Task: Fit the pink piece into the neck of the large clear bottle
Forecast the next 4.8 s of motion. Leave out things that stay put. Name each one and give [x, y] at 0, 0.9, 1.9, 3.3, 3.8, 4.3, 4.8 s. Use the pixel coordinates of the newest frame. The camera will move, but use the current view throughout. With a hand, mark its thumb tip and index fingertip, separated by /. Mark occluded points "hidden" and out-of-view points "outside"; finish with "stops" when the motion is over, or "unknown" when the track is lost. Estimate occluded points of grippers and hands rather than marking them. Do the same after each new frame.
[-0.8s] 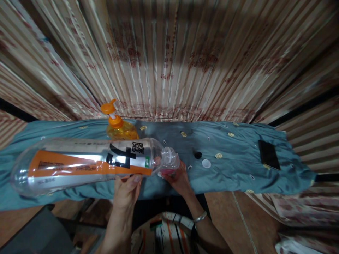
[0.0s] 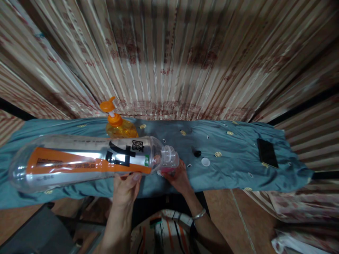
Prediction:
left hand: [141, 169]/[130, 161] [144, 170]/[131, 149] [143, 170]/[132, 153] [142, 171]/[131, 154] [143, 171]/[133, 156] [143, 171]/[131, 150] [143, 171]/[131, 150]

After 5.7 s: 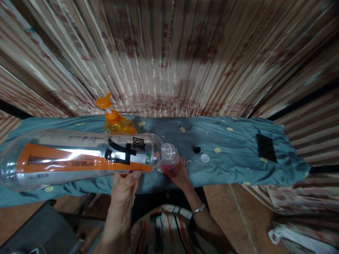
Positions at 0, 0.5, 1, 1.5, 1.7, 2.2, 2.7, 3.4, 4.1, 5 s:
left hand: [142, 168]/[131, 158] [143, 168]/[131, 154] [142, 168]/[132, 148] [142, 168]/[132, 150] [141, 168]/[132, 158] [142, 168]/[133, 159] [142, 168]/[131, 148] [142, 168]/[131, 162] [144, 167]/[133, 148] [142, 167]/[132, 153]

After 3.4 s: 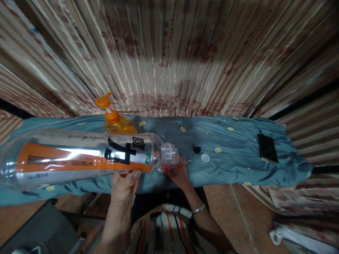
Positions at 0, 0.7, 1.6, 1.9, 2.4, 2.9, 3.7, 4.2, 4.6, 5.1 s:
left hand: [142, 167]/[131, 162] [143, 167]/[133, 148] [142, 167]/[132, 153] [141, 167]/[131, 161] [143, 167]/[131, 163] [141, 169]/[132, 160] [142, 169]/[132, 163] stops

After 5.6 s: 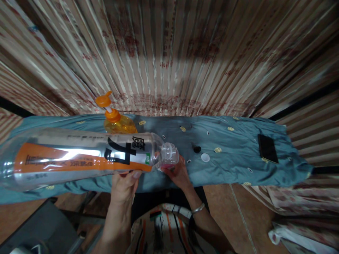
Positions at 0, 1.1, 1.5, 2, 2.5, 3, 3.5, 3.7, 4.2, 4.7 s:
left hand: [142, 167]/[134, 153] [143, 168]/[133, 151] [142, 167]/[133, 150] [142, 168]/[130, 154] [142, 167]/[132, 155] [142, 167]/[133, 153] [141, 168]/[133, 152] [142, 167]/[131, 148] [141, 166]/[129, 147] [141, 168]/[133, 149]

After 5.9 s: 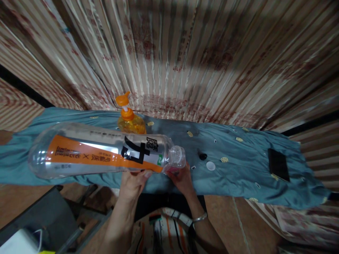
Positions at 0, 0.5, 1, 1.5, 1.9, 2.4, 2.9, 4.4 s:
left hand: [153, 170]/[147, 155] [153, 169]/[147, 160] [152, 168]/[148, 153] [153, 169]/[146, 155] [153, 169]/[143, 145] [153, 168]/[144, 147] [153, 169]/[144, 155] [153, 169]/[148, 158]

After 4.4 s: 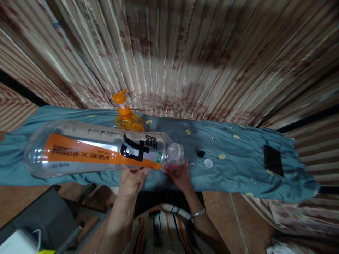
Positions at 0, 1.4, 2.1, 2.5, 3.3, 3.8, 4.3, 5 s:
left hand: [152, 167]/[146, 155] [153, 166]/[140, 141] [152, 166]/[147, 156] [152, 167]/[143, 142] [151, 166]/[147, 154] [151, 166]/[146, 155] [152, 166]/[147, 155] [152, 166]/[145, 152]

